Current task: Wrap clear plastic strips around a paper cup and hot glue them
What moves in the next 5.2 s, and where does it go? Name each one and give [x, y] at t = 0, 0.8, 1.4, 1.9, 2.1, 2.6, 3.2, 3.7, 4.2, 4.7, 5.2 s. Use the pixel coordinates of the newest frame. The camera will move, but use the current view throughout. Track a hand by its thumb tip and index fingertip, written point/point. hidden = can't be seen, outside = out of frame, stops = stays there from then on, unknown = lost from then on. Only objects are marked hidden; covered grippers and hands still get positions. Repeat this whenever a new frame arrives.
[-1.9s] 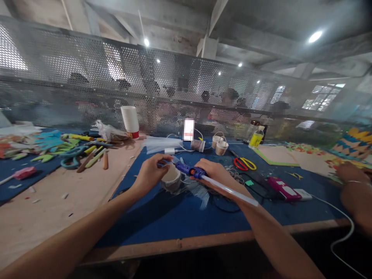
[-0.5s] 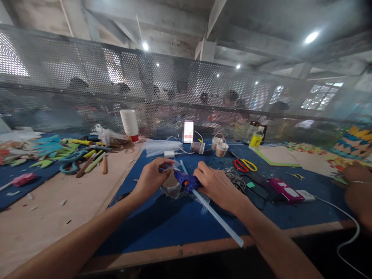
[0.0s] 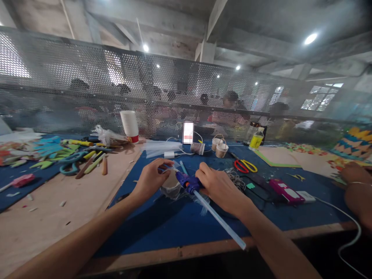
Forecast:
blue hot glue gun: [189, 183] [194, 176] [209, 158] [212, 162] [212, 165] [214, 167] [218, 172] stops
right hand: [200, 186]/[200, 183] [196, 182]/[200, 180] [205, 162]/[208, 159] [214, 169]/[218, 163] [215, 171]/[217, 165] [181, 162]/[178, 158] [183, 171]/[180, 171] [185, 175]/[181, 178] [180, 169]/[182, 175] stops

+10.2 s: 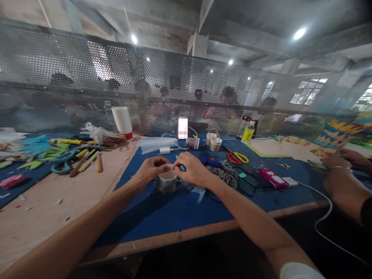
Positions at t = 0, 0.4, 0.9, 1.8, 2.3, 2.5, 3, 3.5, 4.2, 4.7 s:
paper cup wrapped in clear plastic: [167, 179] [166, 179] [166, 178] [167, 175] [165, 167] [162, 165] [162, 160] [159, 158] stops
crumpled clear plastic strip: hidden hidden hidden hidden [179, 178] [171, 185] [176, 178] [192, 168] [176, 167] [182, 166]
left hand: [172, 167]/[170, 165] [171, 168]/[169, 166] [170, 167]/[171, 163] [166, 180]/[173, 162] [164, 174]/[168, 154] [160, 168]/[164, 151] [155, 159]/[161, 149] [153, 156]/[157, 147] [153, 154]/[158, 149] [152, 152]/[155, 148]
right hand: [176, 167]/[175, 170] [175, 168]/[174, 170] [176, 168]/[173, 169] [178, 167]/[175, 164] [183, 155]/[177, 151] [179, 171]/[171, 160] [179, 168]/[176, 167] [198, 154]/[193, 153] [172, 167]/[172, 175] [183, 156]/[181, 152]

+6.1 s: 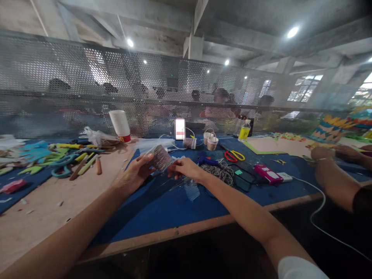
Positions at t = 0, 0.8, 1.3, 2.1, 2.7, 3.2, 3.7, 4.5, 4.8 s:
paper cup wrapped in clear plastic: [162, 159] [161, 158] [149, 153] [147, 151] [157, 159] [163, 165] [166, 168] [167, 172] [170, 176]
crumpled clear plastic strip: [177, 172] [176, 170] [178, 164] [182, 162] [184, 174] stops
left hand: [153, 155]/[158, 151] [153, 155]/[156, 152] [143, 149]/[143, 144] [143, 148]/[144, 143] [159, 161]/[155, 148] [167, 172]/[163, 154] [168, 178]/[167, 157] [166, 178]/[167, 161] [168, 183]/[170, 165]
right hand: [166, 167]/[168, 171] [167, 164]/[168, 169] [181, 148]/[183, 156] [184, 152]/[183, 151] [195, 140]/[193, 141] [193, 144]/[187, 143] [175, 158]/[173, 155] [175, 157]/[174, 162] [173, 165]/[175, 162]

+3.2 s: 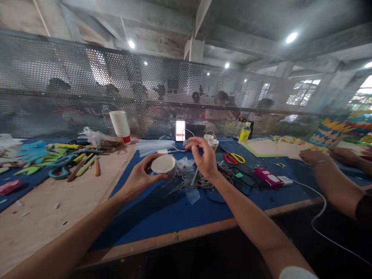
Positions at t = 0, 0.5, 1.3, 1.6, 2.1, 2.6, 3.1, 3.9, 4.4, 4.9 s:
paper cup wrapped in clear plastic: [164, 167] [167, 171] [167, 174] [170, 179] [173, 175] [171, 177] [172, 178] [172, 176] [175, 171] [173, 168]
left hand: [168, 175]/[164, 156] [169, 180]/[168, 159] [166, 181]/[167, 163] [169, 186]/[171, 167] [169, 185]/[173, 161] [172, 165]/[171, 163] [171, 168]/[172, 166] [167, 170]/[171, 164] [168, 173]/[174, 159] [180, 178]/[174, 157]
right hand: [195, 147]/[188, 145] [176, 160]/[174, 157] [176, 159]/[175, 165] [173, 168]/[176, 164] [180, 166]/[178, 164] [178, 166]/[176, 164] [179, 167]/[177, 167] [180, 167]/[178, 166] [185, 162]/[182, 160] [183, 160]/[183, 158]

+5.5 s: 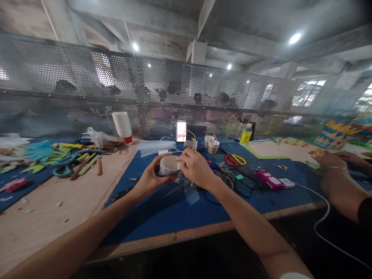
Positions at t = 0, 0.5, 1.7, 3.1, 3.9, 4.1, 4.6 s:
left hand: [176, 177]/[171, 155] [173, 175]/[169, 153] [174, 175]/[172, 156] [169, 172]/[167, 152] [168, 171]/[167, 153] [166, 170]/[167, 152] [165, 169]/[168, 153]
right hand: [183, 161]/[176, 161] [186, 159]/[177, 155] [165, 171]/[168, 166] [180, 159]/[173, 156] [176, 162]/[171, 159] [178, 164]/[172, 155] [176, 163]/[170, 159]

